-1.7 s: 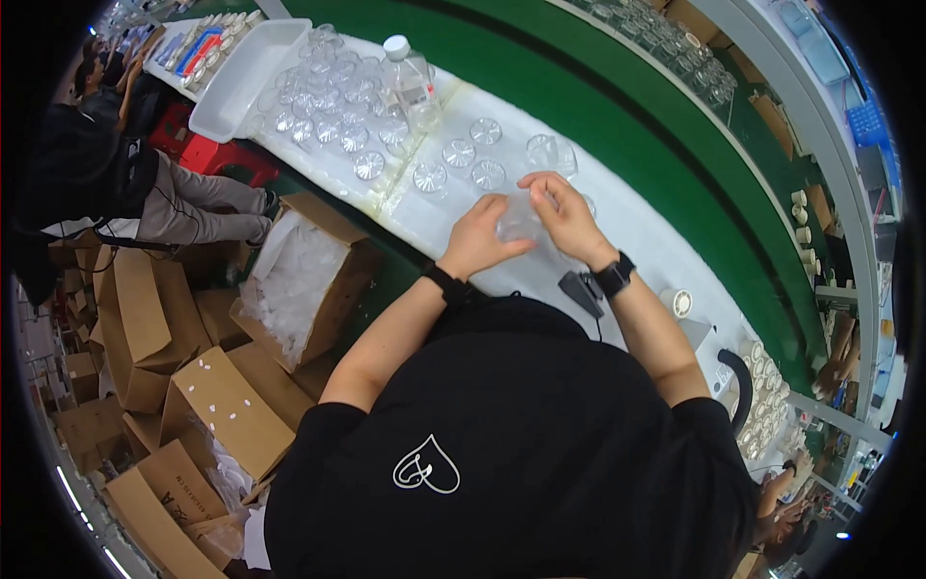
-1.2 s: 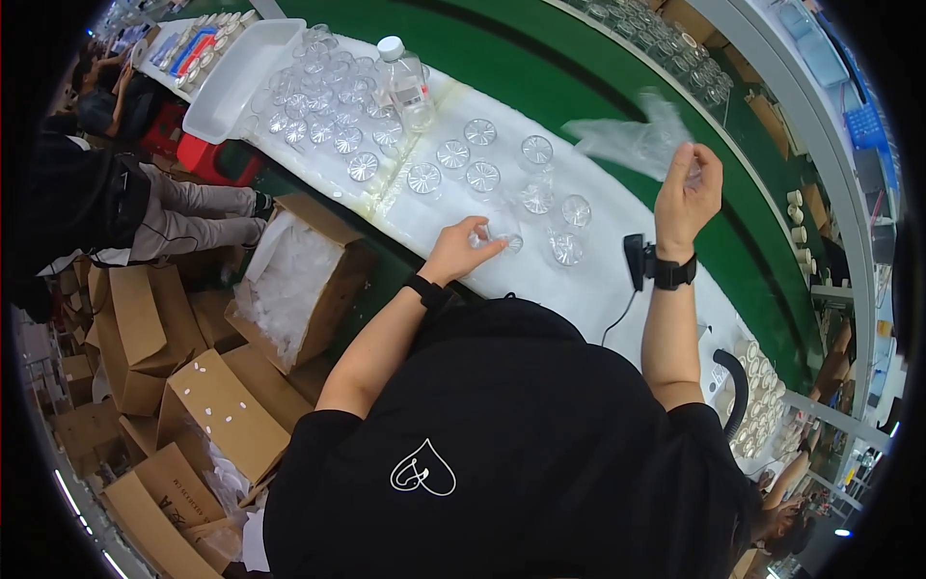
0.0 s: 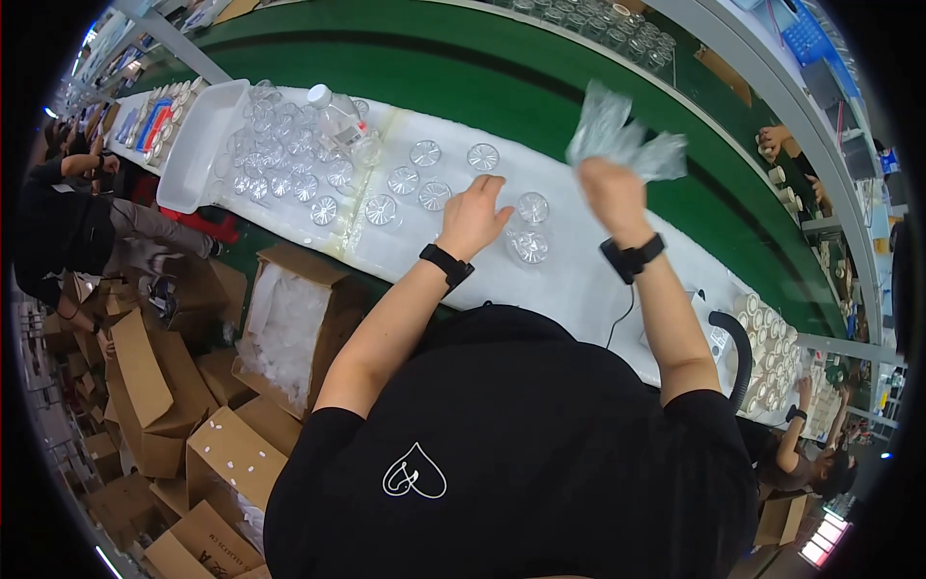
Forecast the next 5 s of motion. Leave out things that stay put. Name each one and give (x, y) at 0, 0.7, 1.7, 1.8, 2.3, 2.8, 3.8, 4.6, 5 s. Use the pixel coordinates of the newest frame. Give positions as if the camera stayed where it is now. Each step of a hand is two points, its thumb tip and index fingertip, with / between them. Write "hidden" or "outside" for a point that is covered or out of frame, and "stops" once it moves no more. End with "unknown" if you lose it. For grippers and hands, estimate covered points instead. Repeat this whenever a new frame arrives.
bunch of empty clear plastic bags: (619, 142) (574, 157) (557, 196) (593, 169) (596, 277) (645, 425) hidden hidden hidden
clear ribbed plastic cup: (532, 207) (523, 207) (509, 204) stops
left hand: (508, 212)/(498, 183) (531, 221)/(523, 197) (530, 252)/(518, 234) (529, 255)/(518, 231) (559, 285)/(573, 264) (652, 433)/(656, 434) (601, 557)/(600, 560) (581, 535)/(581, 536) (583, 497)/(585, 494)
right hand: (581, 177)/(593, 176) (595, 144)/(594, 147) (601, 192)/(591, 195) (658, 183)/(647, 184) (636, 265)/(630, 268) (641, 421)/(645, 402) (367, 560)/(359, 556) outside (499, 517)/(504, 513)

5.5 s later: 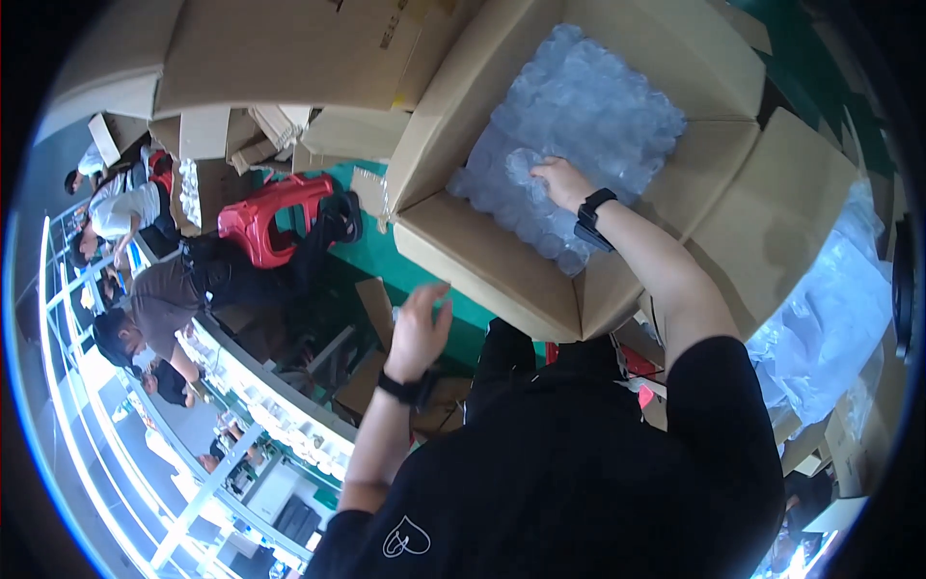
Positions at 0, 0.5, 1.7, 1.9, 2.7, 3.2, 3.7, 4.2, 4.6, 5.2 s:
bunch of bagged clear cups: (527, 169) (724, 205) (421, 277) (333, 381) (402, 553) (464, 514) (471, 517) stops
bunch of bagged clear cups: hidden (513, 112) (374, 383) (372, 451) (483, 534) (508, 538) (516, 537) (508, 526) (512, 532) (540, 537)
left hand: (447, 301)/(447, 288) (516, 140)/(521, 113) (396, 396)/(379, 386) (388, 454)/(370, 452) (485, 532)/(480, 535) (511, 540)/(506, 535) (522, 543)/(517, 536) (510, 530)/(505, 524) (514, 534)/(510, 530) (544, 539)/(540, 536)
right hand: (553, 182)/(539, 175) (720, 221)/(727, 201) (441, 278)/(418, 243) (349, 376)/(326, 361) (404, 535)/(391, 536) (457, 501)/(459, 501) (460, 501)/(466, 500) (451, 503)/(444, 506) (465, 503)/(459, 508) (462, 496)/(454, 500)

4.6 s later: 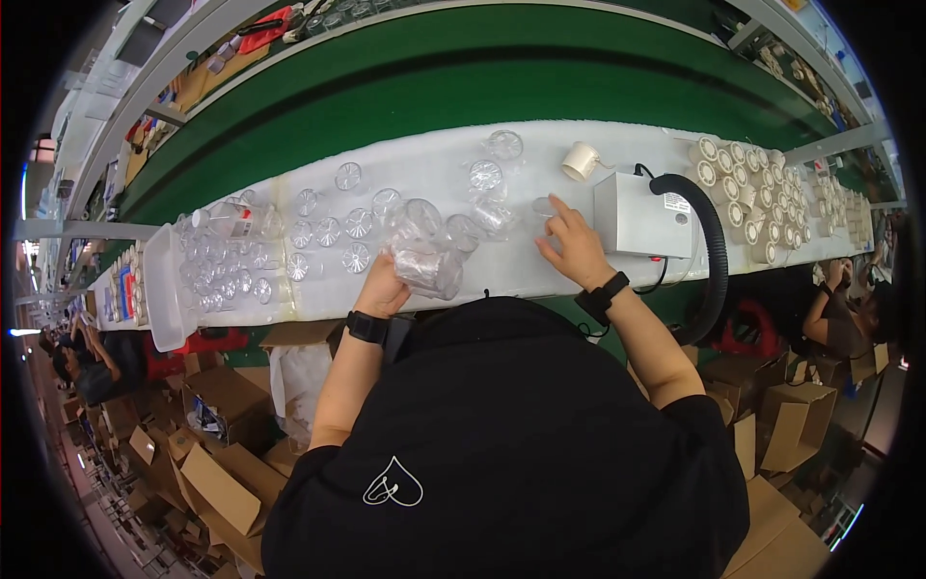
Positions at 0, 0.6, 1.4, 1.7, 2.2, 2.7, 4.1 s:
bunch of bagged clear cups: (427, 248) (364, 262) (384, 266) (438, 261) (453, 258) (425, 263) hidden
clear ribbed plastic cup: (547, 211) (549, 228) (577, 216) (577, 216) (577, 216) (577, 216) hidden
left hand: (424, 254)/(427, 234) (359, 273)/(362, 256) (367, 271)/(374, 254) (421, 257)/(438, 242) (451, 253)/(470, 249) (415, 262)/(406, 249) (493, 238)/(503, 192)
right hand: (545, 241)/(547, 221) (552, 241)/(559, 226) (475, 240)/(485, 211) (496, 257)/(515, 209) (451, 292)/(450, 248) (426, 280)/(423, 240) (493, 159)/(511, 128)

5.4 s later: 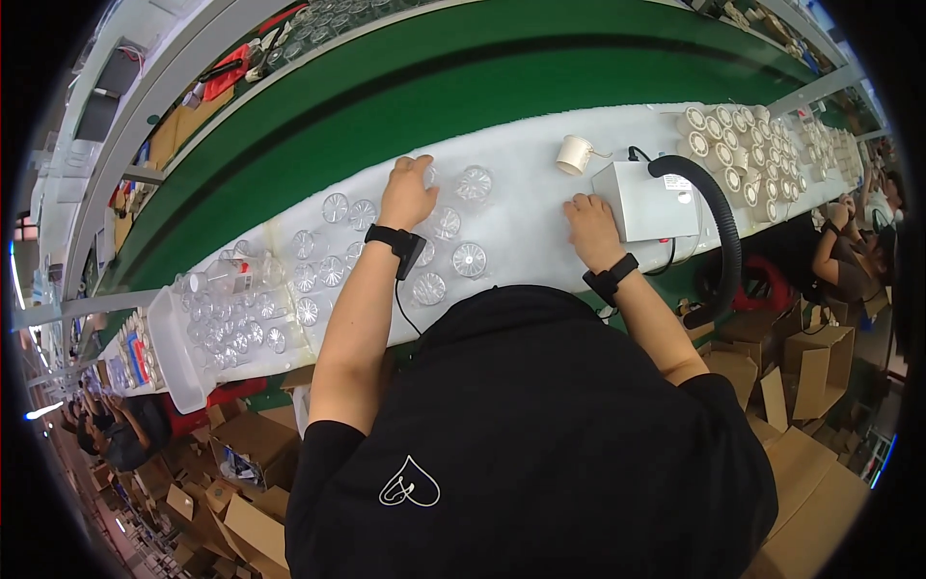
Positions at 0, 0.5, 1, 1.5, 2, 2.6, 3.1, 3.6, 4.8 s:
clear ribbed plastic cup: (579, 214) (508, 211) (514, 217) (504, 224) (495, 232) stops
clear ribbed plastic cup: (473, 184) (473, 184) (473, 184) (473, 184) (504, 184) (498, 166) (478, 164) (487, 168) (490, 195)
bunch of empty clear plastic bags: hidden hidden hidden hidden hidden hidden (529, 155) (522, 155) (525, 119)
left hand: (437, 192)/(431, 160) (501, 230)/(501, 184) (516, 232)/(510, 196) (511, 233)/(506, 205) (502, 200)/(492, 169) (506, 198)/(484, 158) (501, 181)/(486, 146) (478, 174)/(484, 149) (505, 193)/(493, 179)
right hand: (572, 234)/(568, 202) (510, 229)/(512, 181) (520, 219)/(520, 216) (506, 159)/(502, 136) (500, 193)/(501, 187) (517, 147)/(516, 152) (513, 151)/(512, 152) (522, 122)/(511, 136) (581, 70)/(565, 84)

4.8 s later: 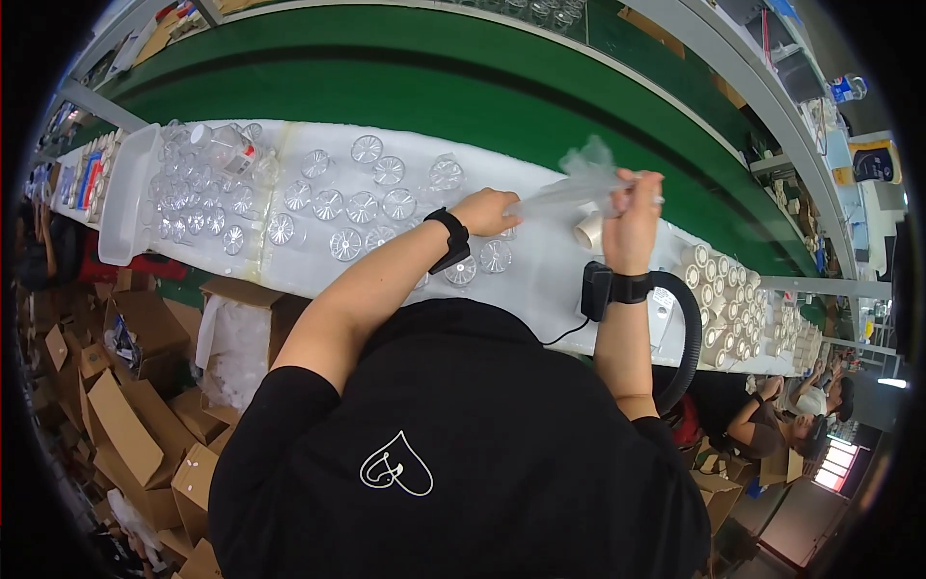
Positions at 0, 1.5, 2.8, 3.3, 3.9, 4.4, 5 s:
clear ribbed plastic cup: hidden hidden (484, 165) (472, 165) (490, 153) (449, 170) (442, 163)
bunch of empty clear plastic bags: (586, 181) (468, 121) (483, 125) (445, 135) (458, 132) (465, 143) (458, 137)
left hand: (518, 227)/(512, 209) (475, 176)/(466, 160) (476, 157)/(469, 154) (458, 147)/(460, 159) (452, 154)/(447, 153) (474, 187)/(455, 141) (424, 150)/(453, 140)
right hand: (655, 173)/(636, 175) (472, 152)/(474, 150) (477, 185)/(492, 147) (460, 192)/(476, 147) (479, 152)/(485, 152) (476, 146)/(475, 154) (477, 139)/(481, 143)

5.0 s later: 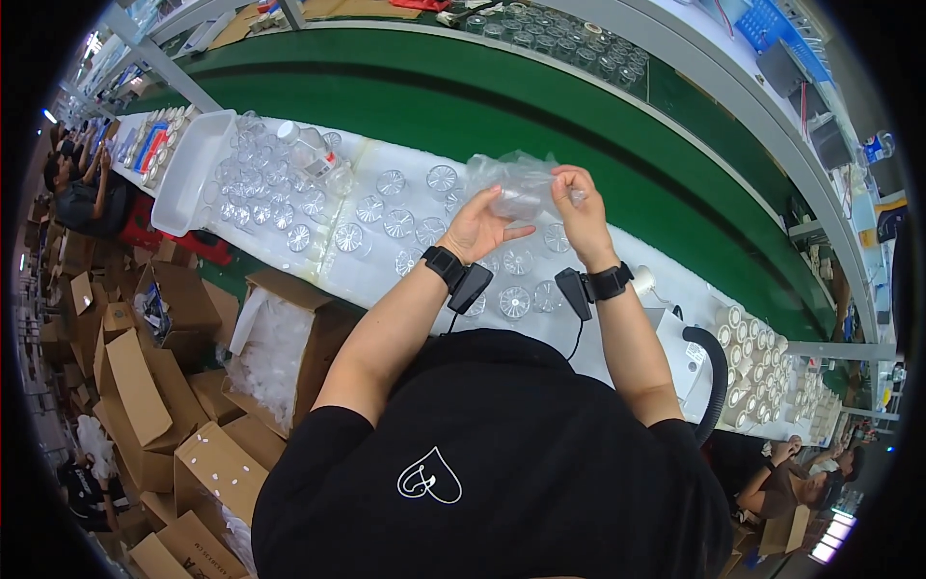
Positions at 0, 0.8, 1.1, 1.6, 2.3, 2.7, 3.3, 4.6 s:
clear ribbed plastic cup: (514, 201) (533, 223) (522, 198) (520, 215) (512, 209) (512, 209) hidden hidden
bunch of empty clear plastic bags: (530, 179) (560, 167) (655, 187) (559, 221) (566, 222) (625, 177) (531, 214) (520, 222)
left hand: (498, 186)/(523, 181) (516, 201)/(548, 202) (536, 204)/(528, 180) (507, 227)/(524, 204) (528, 268)/(518, 251) (497, 249)/(499, 225) (505, 284)/(494, 256) (478, 219)/(475, 224)
right hand: (546, 184)/(549, 187) (593, 174)/(594, 177) (691, 196)/(691, 212) (521, 262)/(526, 248) (576, 215)/(574, 219) (603, 201)/(616, 209) (509, 249)/(513, 252) (513, 255)/(519, 262)

